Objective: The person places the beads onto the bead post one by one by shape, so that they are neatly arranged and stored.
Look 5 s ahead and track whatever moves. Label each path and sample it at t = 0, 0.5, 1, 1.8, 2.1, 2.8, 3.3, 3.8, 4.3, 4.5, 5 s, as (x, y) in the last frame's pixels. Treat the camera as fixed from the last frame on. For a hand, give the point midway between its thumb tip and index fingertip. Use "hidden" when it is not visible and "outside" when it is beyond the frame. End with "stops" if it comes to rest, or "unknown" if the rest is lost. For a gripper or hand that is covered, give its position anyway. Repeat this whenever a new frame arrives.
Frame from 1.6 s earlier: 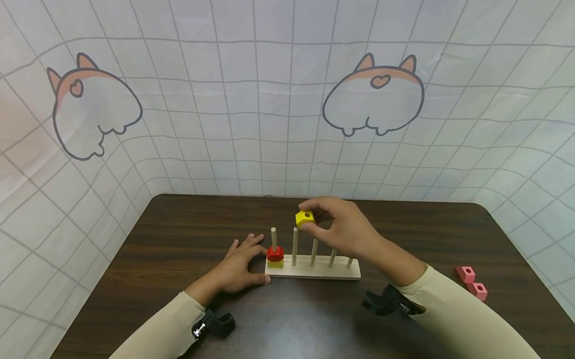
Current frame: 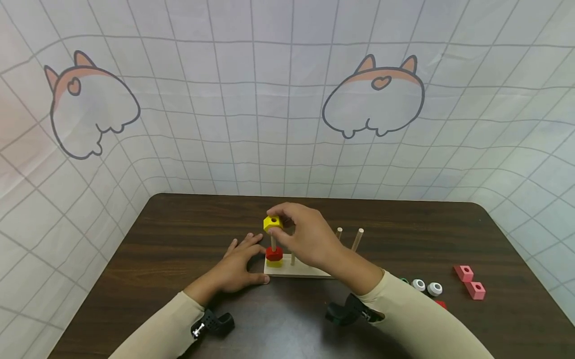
yellow hexagonal bead: (272, 224) (272, 231) (273, 234) (275, 243) stops
right hand: (269, 223) (268, 228) (269, 229) (276, 232) (276, 233) (293, 246) (325, 256) (384, 251) (400, 268) (399, 275) (397, 278)

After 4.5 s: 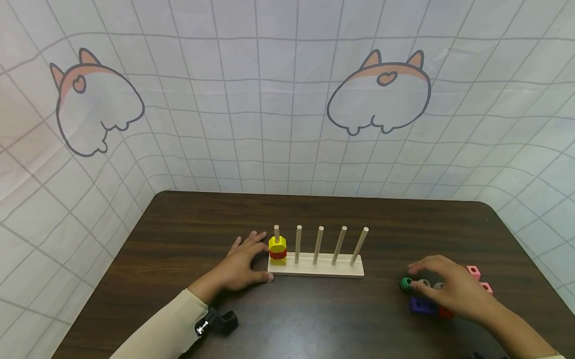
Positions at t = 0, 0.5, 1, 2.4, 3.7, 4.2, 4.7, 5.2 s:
green round bead: (407, 284) (407, 282) (403, 272) (376, 223) (328, 216) (311, 217) (301, 220) (299, 221)
right hand: (404, 277) (402, 280) (398, 270) (374, 225) (328, 218) (311, 220) (301, 221) (298, 222)

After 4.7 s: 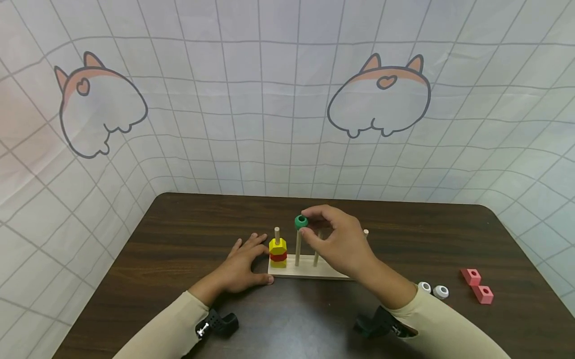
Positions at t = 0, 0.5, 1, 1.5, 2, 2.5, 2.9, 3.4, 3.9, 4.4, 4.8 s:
green round bead: (301, 222) (299, 223) (299, 231) (298, 237) (298, 244) (297, 250) (297, 255) (297, 259) stops
right hand: (301, 223) (298, 224) (297, 231) (299, 234) (299, 243) (298, 249) (298, 252) (298, 255) (299, 255) (319, 258) (350, 266)

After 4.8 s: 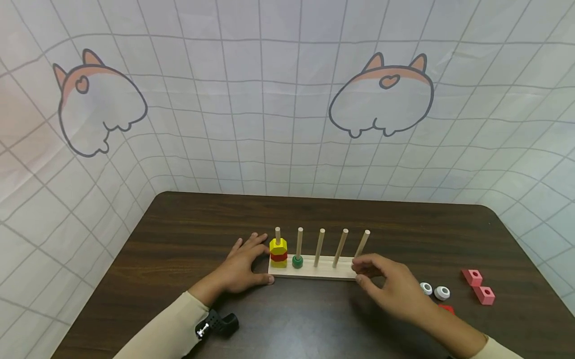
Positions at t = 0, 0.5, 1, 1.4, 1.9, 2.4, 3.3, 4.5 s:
white round bead: (426, 288) (426, 288) (426, 288) (426, 288) (426, 285) (415, 272) (393, 236) (345, 221)
right hand: (351, 267) (387, 264) (407, 277) (411, 280) (414, 283) (404, 269) (385, 236) (338, 221)

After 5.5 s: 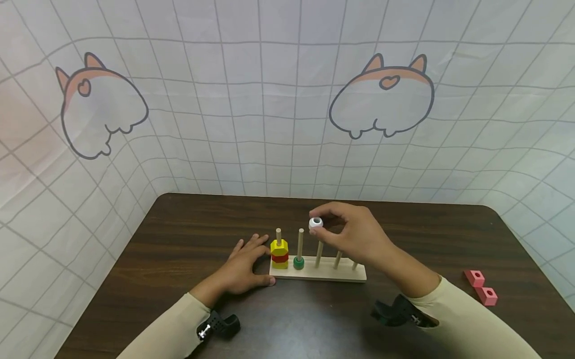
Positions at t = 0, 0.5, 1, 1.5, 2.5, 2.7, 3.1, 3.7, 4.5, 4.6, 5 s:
white round bead: (316, 224) (305, 224) (301, 228) (300, 234) (300, 243) (300, 245) (300, 252) stops
right hand: (309, 224) (298, 223) (295, 226) (295, 232) (297, 240) (297, 242) (297, 248) (296, 252) (319, 261) (325, 265) (360, 276)

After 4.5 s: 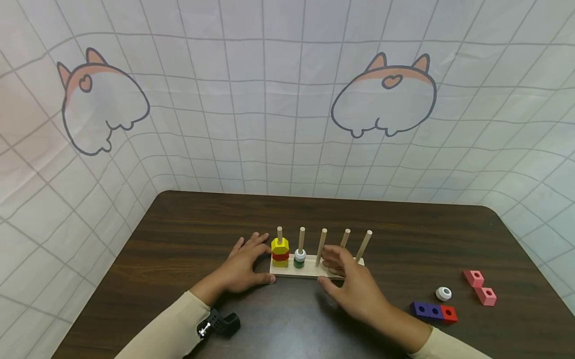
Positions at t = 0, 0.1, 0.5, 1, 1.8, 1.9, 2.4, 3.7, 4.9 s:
white round bead: (444, 294) (444, 294) (444, 294) (444, 294) (444, 294) (444, 294) (441, 287) (400, 234) (358, 221)
right hand: (320, 260) (326, 264) (361, 274) (409, 265) (426, 280) (427, 283) (430, 284) (391, 234) (353, 221)

